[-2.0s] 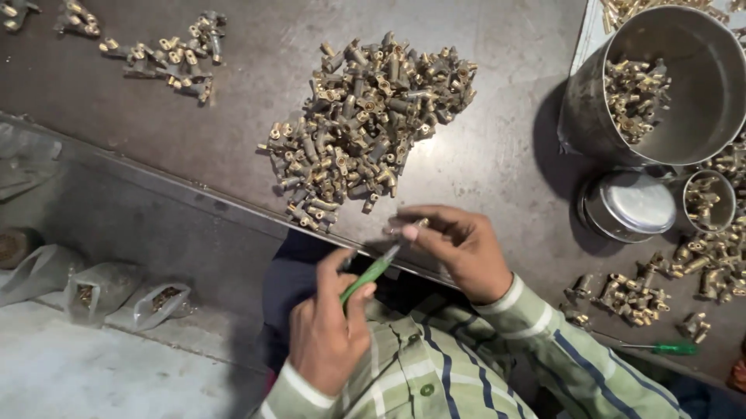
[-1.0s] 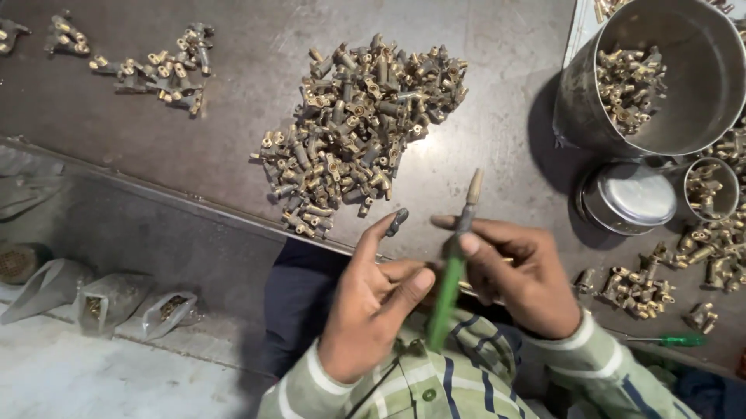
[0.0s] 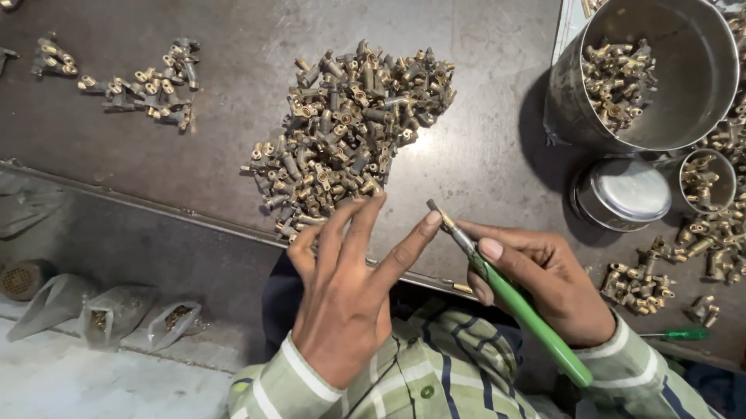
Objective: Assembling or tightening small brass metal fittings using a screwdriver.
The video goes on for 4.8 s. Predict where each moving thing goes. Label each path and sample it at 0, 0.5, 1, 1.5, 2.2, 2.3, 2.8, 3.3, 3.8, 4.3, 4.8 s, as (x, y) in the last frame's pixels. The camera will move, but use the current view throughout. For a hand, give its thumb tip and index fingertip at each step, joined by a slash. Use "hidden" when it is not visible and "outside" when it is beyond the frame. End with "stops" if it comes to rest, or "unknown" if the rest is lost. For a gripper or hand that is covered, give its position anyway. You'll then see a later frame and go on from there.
green-handled screwdriver: (518, 306) (386, 232) (409, 247) (395, 255) (400, 256) (412, 259) (417, 268) (407, 258) (394, 257) (407, 252) (399, 251)
brass valve fitting: hidden (460, 231) (490, 193) (474, 202) (474, 204) (480, 201) (468, 207) (470, 198) (468, 204) (478, 200) (464, 206)
left hand: (375, 276)/(433, 216) (372, 253)/(352, 217) (376, 276)/(388, 258) (369, 274)/(358, 240) (378, 272)/(372, 239) (387, 271)/(385, 254) (398, 280)/(397, 254) (399, 268)/(387, 234) (380, 272)/(370, 246) (395, 272)/(384, 250) (377, 272)/(371, 254)
right hand: (490, 249)/(452, 226) (461, 203)/(433, 183) (519, 168)/(485, 165) (496, 194)/(465, 179) (491, 194)/(480, 184) (499, 196)/(484, 181) (486, 199)/(472, 189) (492, 191)/(473, 174) (487, 213)/(478, 202) (503, 206)/(483, 185) (492, 189)/(469, 191)

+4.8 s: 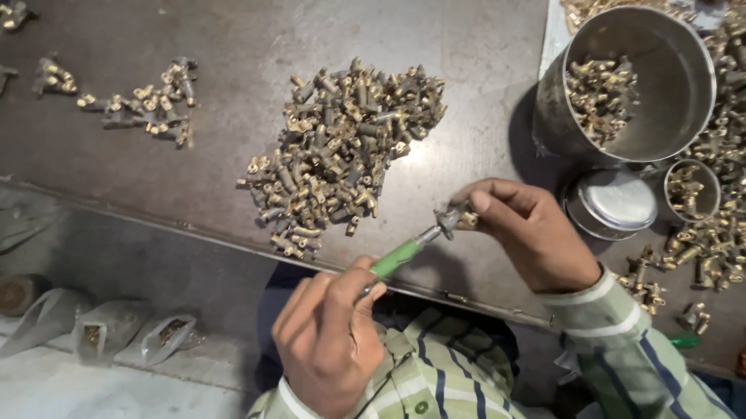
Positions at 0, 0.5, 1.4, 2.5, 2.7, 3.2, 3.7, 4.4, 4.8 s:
green-handled screwdriver: (390, 262) (388, 263) (343, 271) (350, 266) (369, 255) (378, 272) (325, 312) (404, 277) (493, 288)
brass valve fitting: (455, 216) (504, 192) hidden hidden hidden hidden hidden hidden hidden
brass valve fitting: hidden hidden hidden (420, 188) (432, 205) (414, 225) (387, 229) (481, 231) hidden
left hand: (370, 283)/(363, 265) (380, 278)/(356, 239) (339, 282)/(312, 255) (346, 273)/(321, 247) (363, 267)/(351, 242) (360, 280)/(350, 257) (312, 325)/(293, 294) (392, 279)/(371, 234) (410, 295)/(379, 216)
right hand: (482, 200)/(459, 203) (528, 198)/(517, 179) (410, 145)/(408, 134) (430, 189)/(425, 175) (443, 211)/(434, 194) (427, 228)/(417, 213) (400, 229)/(388, 213) (476, 216)/(454, 210) (471, 249)/(452, 223)

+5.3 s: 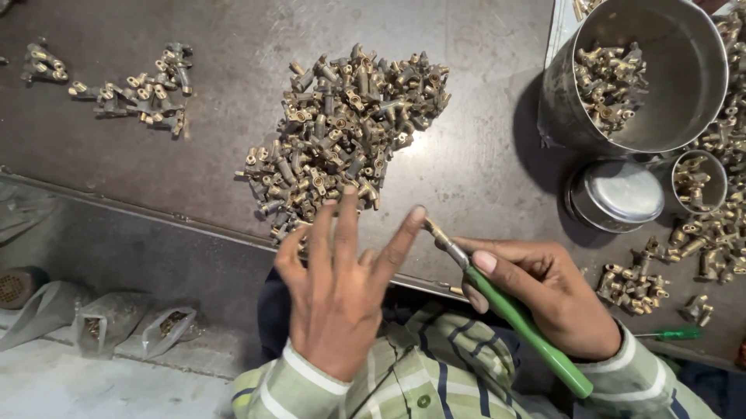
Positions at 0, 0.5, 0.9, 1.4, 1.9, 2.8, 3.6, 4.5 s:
green-handled screwdriver: (516, 317) (515, 298) (406, 232) (416, 247) (389, 254) (414, 263) (402, 261) (406, 276)
brass valve fitting: hidden hidden hidden (493, 199) (462, 205) (471, 208) (478, 208) (479, 235)
left hand: (366, 249)/(418, 212) (338, 234)/(386, 188) (390, 258)/(374, 224) (380, 275)/(399, 249) (353, 273)/(356, 240) (393, 278)/(390, 258) (391, 276)/(377, 256) (395, 280)/(378, 244)
right hand: (483, 260)/(447, 247) (492, 241)/(449, 234) (435, 206)/(416, 199) (512, 185)/(489, 178) (489, 204)/(474, 183) (491, 206)/(479, 192) (509, 184)/(470, 173) (542, 235)/(522, 235)

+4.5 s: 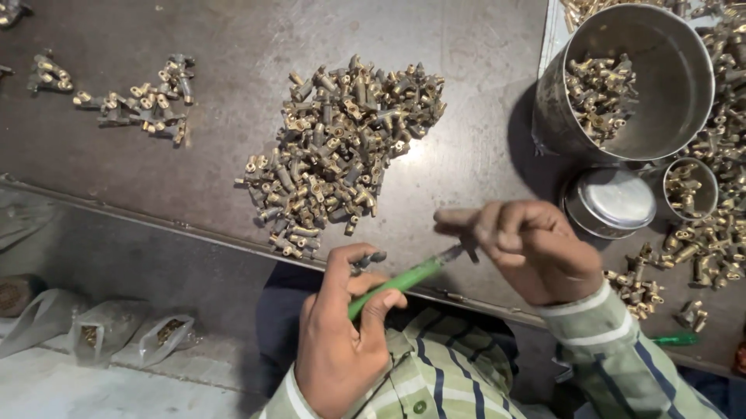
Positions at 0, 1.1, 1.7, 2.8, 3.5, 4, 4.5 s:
green-handled screwdriver: (400, 283) (354, 276) (298, 287) (343, 285) (321, 328) (374, 288) (497, 295)
brass valve fitting: hidden hidden (352, 231) (417, 219) (374, 273) (448, 215) hidden
left hand: (390, 287)/(373, 251) (349, 283)/(324, 256) (295, 299)/(268, 280) (342, 301)/(321, 278) (315, 338)/(291, 314) (360, 301)/(346, 268) (402, 305)/(386, 227)
right hand: (530, 242)/(511, 242) (592, 132)/(594, 125) (356, 235)/(365, 222) (430, 228)/(422, 207) (418, 246)/(406, 218) (459, 201)/(443, 181) (475, 256)/(456, 227)

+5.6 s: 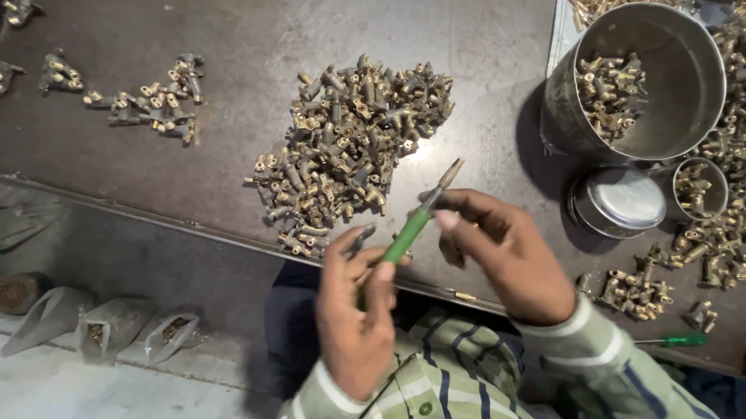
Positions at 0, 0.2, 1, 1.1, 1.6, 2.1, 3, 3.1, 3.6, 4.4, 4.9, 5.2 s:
green-handled screwdriver: (400, 246) (391, 261) (394, 271) (391, 270) (410, 266) (412, 278) (421, 278) (422, 278) (404, 281) (418, 272) (405, 275) (410, 268)
brass valve fitting: hidden (488, 197) (468, 229) (467, 223) (473, 218) (498, 202) (528, 187) (538, 185) (468, 231) (522, 214) (447, 275) (447, 275)
left hand: (386, 266)/(367, 231) (372, 279)/(356, 247) (366, 286)/(356, 247) (369, 285)/(358, 250) (406, 276)/(385, 244) (402, 286)/(390, 258) (396, 288)/(394, 254) (398, 288)/(394, 251) (396, 289)/(384, 251) (402, 282)/(376, 233) (414, 287)/(366, 233) (405, 281)/(369, 241)
right hand: (444, 224)/(427, 211) (518, 181)/(491, 172) (494, 229)/(481, 198) (507, 212)/(485, 184) (493, 218)/(480, 204) (518, 198)/(503, 200) (548, 192)/(535, 174) (560, 189)/(548, 169) (494, 227)/(478, 214) (552, 199)/(516, 200) (453, 253)/(429, 241) (454, 255)/(430, 242)

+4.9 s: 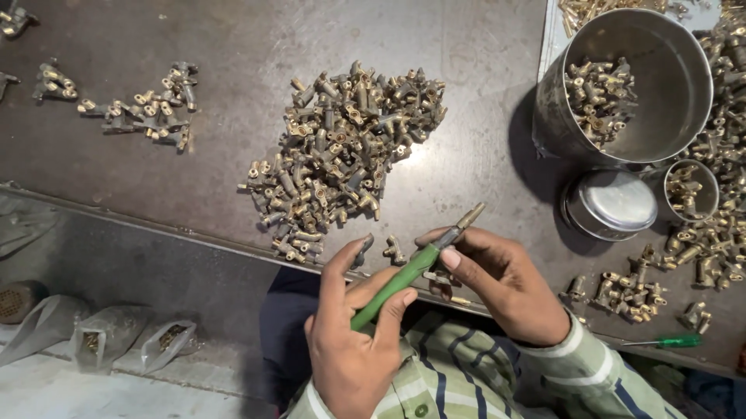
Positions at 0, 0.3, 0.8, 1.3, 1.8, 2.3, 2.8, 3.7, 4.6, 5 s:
green-handled screwdriver: (400, 280) (404, 273) (405, 282) (452, 286) (516, 317) (480, 292) (401, 265) (399, 271) (420, 275) (412, 280)
brass valve fitting: (442, 279) (442, 280) (437, 278) hidden hidden hidden (503, 203) (470, 226) (470, 220) (517, 185)
left hand: (408, 293)/(360, 238) (400, 286)/(363, 247) (409, 290)/(367, 242) (419, 291)/(399, 240) (387, 280)/(437, 214) (445, 296)/(396, 220) (381, 282)/(368, 254) (373, 289)/(367, 257) (403, 292)/(394, 268) (397, 291)/(385, 258)
right hand: (447, 258)/(424, 246) (449, 260)/(425, 247) (445, 255)/(423, 246) (458, 252)/(436, 232) (499, 268)/(460, 244) (475, 233)/(447, 214) (524, 189)/(497, 177) (493, 218)/(463, 219) (491, 218)/(475, 204) (548, 180)/(522, 181)

